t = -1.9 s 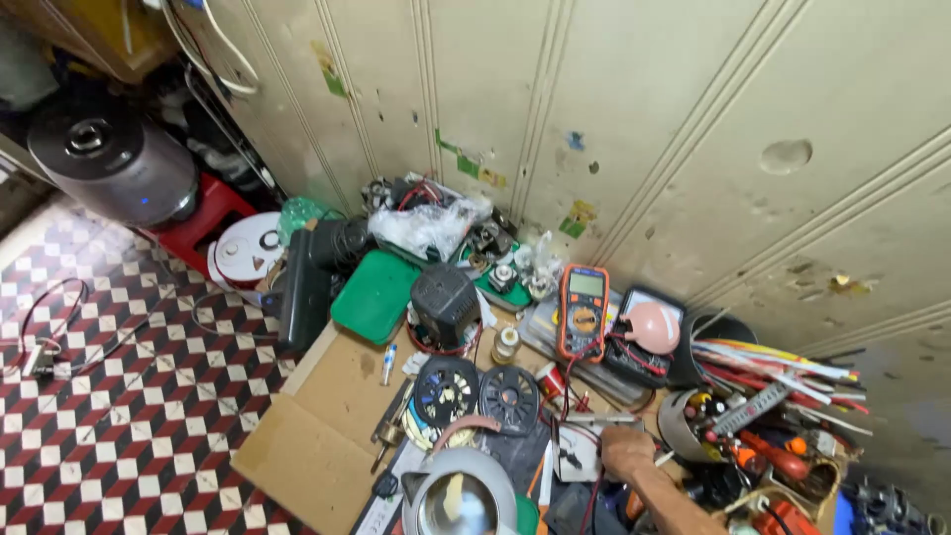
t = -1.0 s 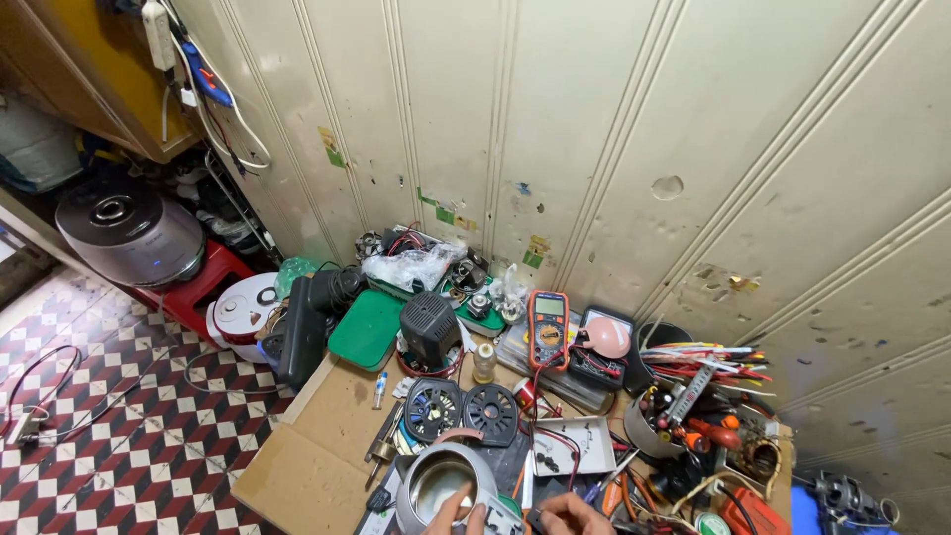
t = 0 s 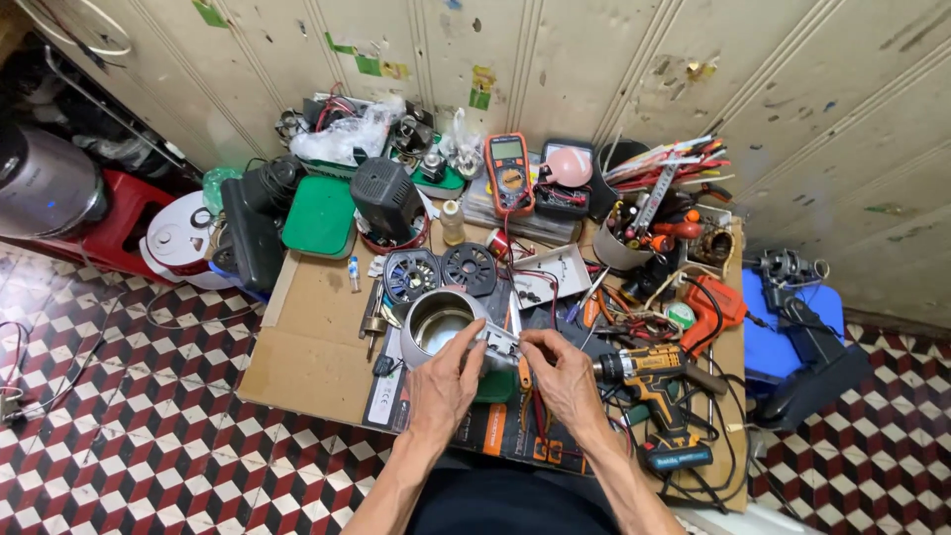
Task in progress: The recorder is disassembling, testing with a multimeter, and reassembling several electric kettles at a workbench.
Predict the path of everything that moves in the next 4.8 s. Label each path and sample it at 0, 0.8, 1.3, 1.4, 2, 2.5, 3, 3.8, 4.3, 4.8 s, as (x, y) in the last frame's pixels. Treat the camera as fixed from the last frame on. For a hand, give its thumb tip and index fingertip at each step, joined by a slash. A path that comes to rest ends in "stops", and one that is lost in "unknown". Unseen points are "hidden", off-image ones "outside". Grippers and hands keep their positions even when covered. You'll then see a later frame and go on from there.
grey electric kettle: (449, 330) (453, 331) (455, 330) (455, 327) (470, 313) (471, 312) (459, 318) (449, 324) stops
left hand: (485, 348)/(481, 322) (484, 348)/(479, 324) (484, 348)/(479, 325) (486, 349)/(478, 323) (490, 346)/(468, 317) (491, 337)/(462, 307) (492, 337)/(462, 313) (495, 339)/(464, 321) stops
right hand: (524, 350)/(522, 342) (520, 358)/(518, 357) (523, 360)/(519, 362) (525, 360)/(519, 360) (523, 369)/(515, 362) (521, 366)/(517, 360) (512, 358)/(508, 355) stops

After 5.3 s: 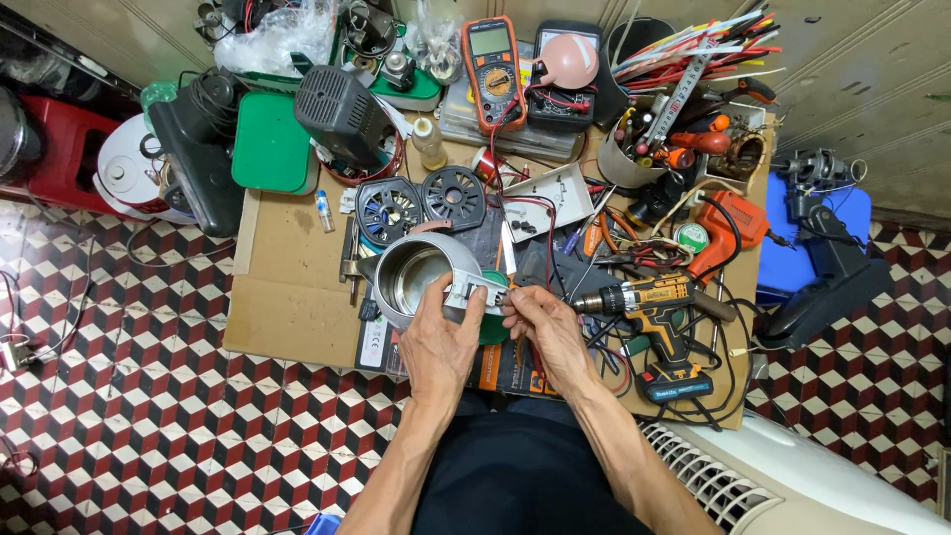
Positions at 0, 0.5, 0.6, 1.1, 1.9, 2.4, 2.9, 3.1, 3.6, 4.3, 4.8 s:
yellow and black cordless drill: (654, 303) (655, 292) (653, 290) (736, 306) (704, 326) (689, 324) (689, 326) (678, 316) (654, 289) (648, 289) (629, 299)
left hand: (482, 294)/(449, 277) (479, 295)/(450, 278) (478, 294)/(450, 277) (475, 295)/(447, 278) (496, 314)/(440, 274) (495, 313)/(439, 274) (493, 315)/(440, 275) (494, 315)/(441, 276) (495, 312)/(438, 276) (495, 311)/(436, 272) (459, 305)/(443, 286)
right hand: (521, 295)/(511, 302) (649, 326)/(676, 310) (644, 329)/(668, 310) (702, 346)/(705, 326) (679, 374)/(672, 352) (661, 374)/(659, 359) (666, 374)/(663, 360) (663, 368)/(655, 335) (641, 344)/(626, 309) (637, 342)/(621, 304) (627, 358)/(607, 322)

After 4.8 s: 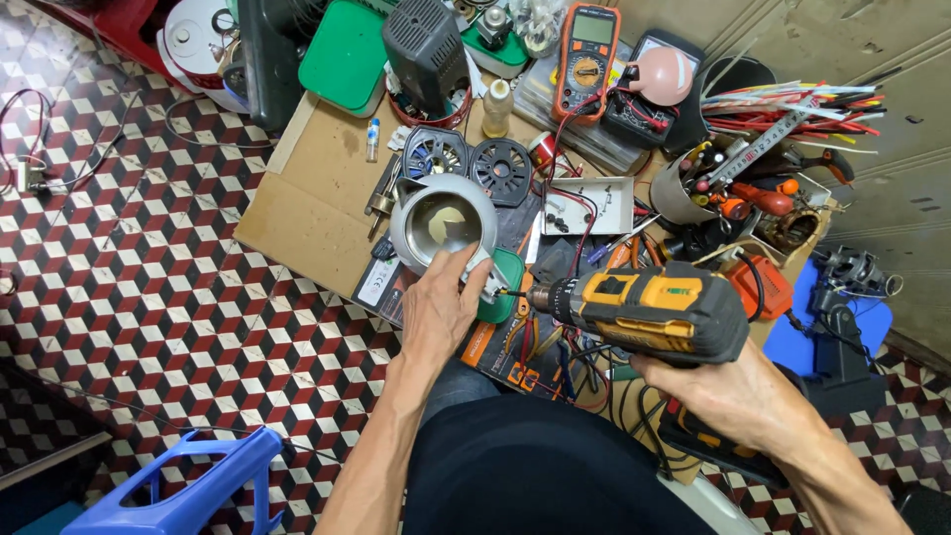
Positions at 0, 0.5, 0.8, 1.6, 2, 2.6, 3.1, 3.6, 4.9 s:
grey electric kettle: (444, 226) (445, 245) (448, 245) (448, 245) (448, 242) (447, 243) (443, 243) (445, 243) (440, 237)
yellow and black cordless drill: (654, 314) (669, 353) (645, 369) (630, 371) (623, 367) (621, 381) (624, 346) (587, 254) (583, 286)
left hand: (484, 265)/(473, 243) (490, 276)/(472, 253) (492, 278)/(478, 257) (490, 274)/(481, 261) (489, 272)/(480, 259) (485, 267)/(478, 264) (482, 259)/(476, 260) (481, 246)/(475, 250) (474, 239)/(468, 239)
right hand: (632, 367)/(624, 327) (640, 401)/(637, 364) (630, 418)/(618, 381) (611, 418)/(608, 383) (603, 412)/(605, 380) (597, 420)/(602, 364) (615, 395)/(611, 324) (595, 317)/(588, 262) (591, 324)/(586, 277)

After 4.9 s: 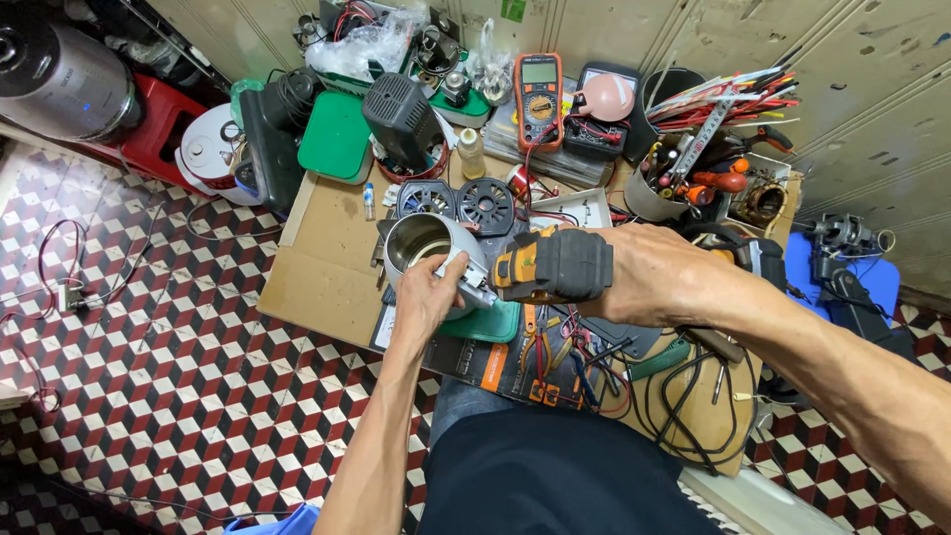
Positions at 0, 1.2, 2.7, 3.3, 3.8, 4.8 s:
grey electric kettle: (435, 262) (435, 261) (471, 296) (467, 281) stops
yellow and black cordless drill: (553, 267) (552, 285) (674, 330) (681, 337) stops
left hand: (464, 257)/(461, 260) (464, 255)/(458, 258) (407, 277)/(433, 292) (483, 293)/(485, 290) (490, 297)/(500, 286) (486, 293)/(499, 285)
right hand: (571, 305)/(561, 267) (578, 307)/(532, 254) (668, 348)/(676, 353) (514, 339)/(515, 305) (528, 321)/(518, 311) (523, 318)/(516, 315)

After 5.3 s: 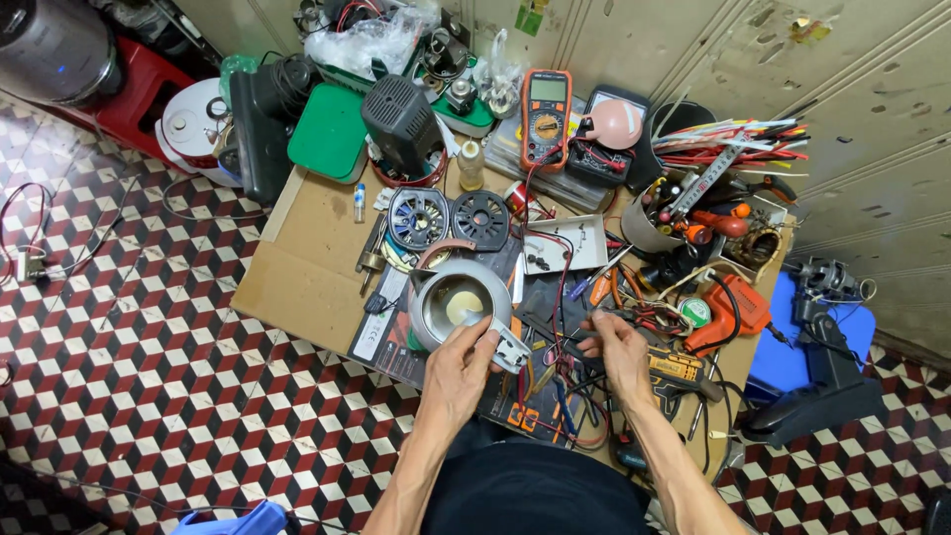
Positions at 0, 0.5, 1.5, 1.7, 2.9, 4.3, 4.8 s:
small white plastic switch piece: hidden hidden hidden (559, 275) (534, 406) (519, 352) (513, 351)
left hand: (495, 336)/(496, 319) (370, 326)/(378, 315) (373, 364)/(355, 344) (396, 357)/(392, 336) (529, 425)/(521, 372) (493, 361)/(483, 326) (492, 362)/(484, 325)
right hand: (593, 315)/(579, 318) (565, 278)/(564, 263) (542, 259)/(550, 252) (560, 280)/(564, 277) (550, 422)/(551, 389) (525, 367)/(530, 342) (519, 367)/(521, 344)

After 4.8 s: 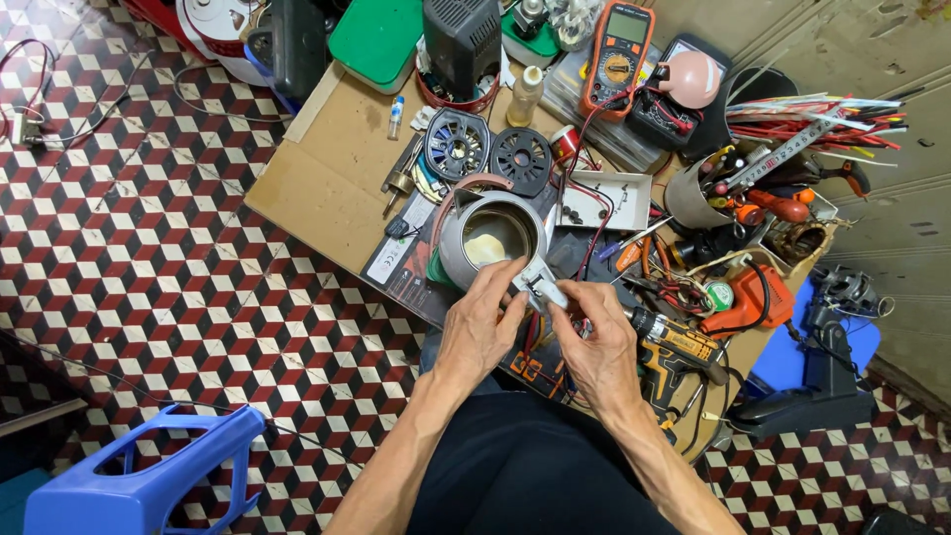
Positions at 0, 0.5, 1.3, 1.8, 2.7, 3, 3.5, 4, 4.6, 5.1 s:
grey electric kettle: (493, 242) (493, 241) (499, 244) (496, 241) (494, 243) (497, 251) (510, 256) (520, 247) (527, 247) (493, 240)
small white plastic switch piece: (548, 291) (544, 290) (549, 291) (550, 293) (544, 295) (550, 305) (558, 302) (566, 300) (566, 299) (545, 295)
left hand: (523, 299)/(521, 259) (524, 299)/(522, 261) (552, 301)/(528, 266) (546, 294)/(529, 265) (526, 273)/(524, 279) (554, 303)/(527, 276) (567, 316)/(532, 274) (559, 299)/(530, 269) (526, 291)/(510, 251) (362, 239)/(355, 214)
right hand: (552, 308)/(559, 285) (546, 309)/(552, 285) (552, 312)/(562, 287) (556, 304)/(541, 291) (557, 303)/(538, 294) (586, 292)/(548, 292) (611, 300)/(567, 294) (694, 369)/(660, 363) (617, 344)/(603, 338) (533, 319)/(554, 293)

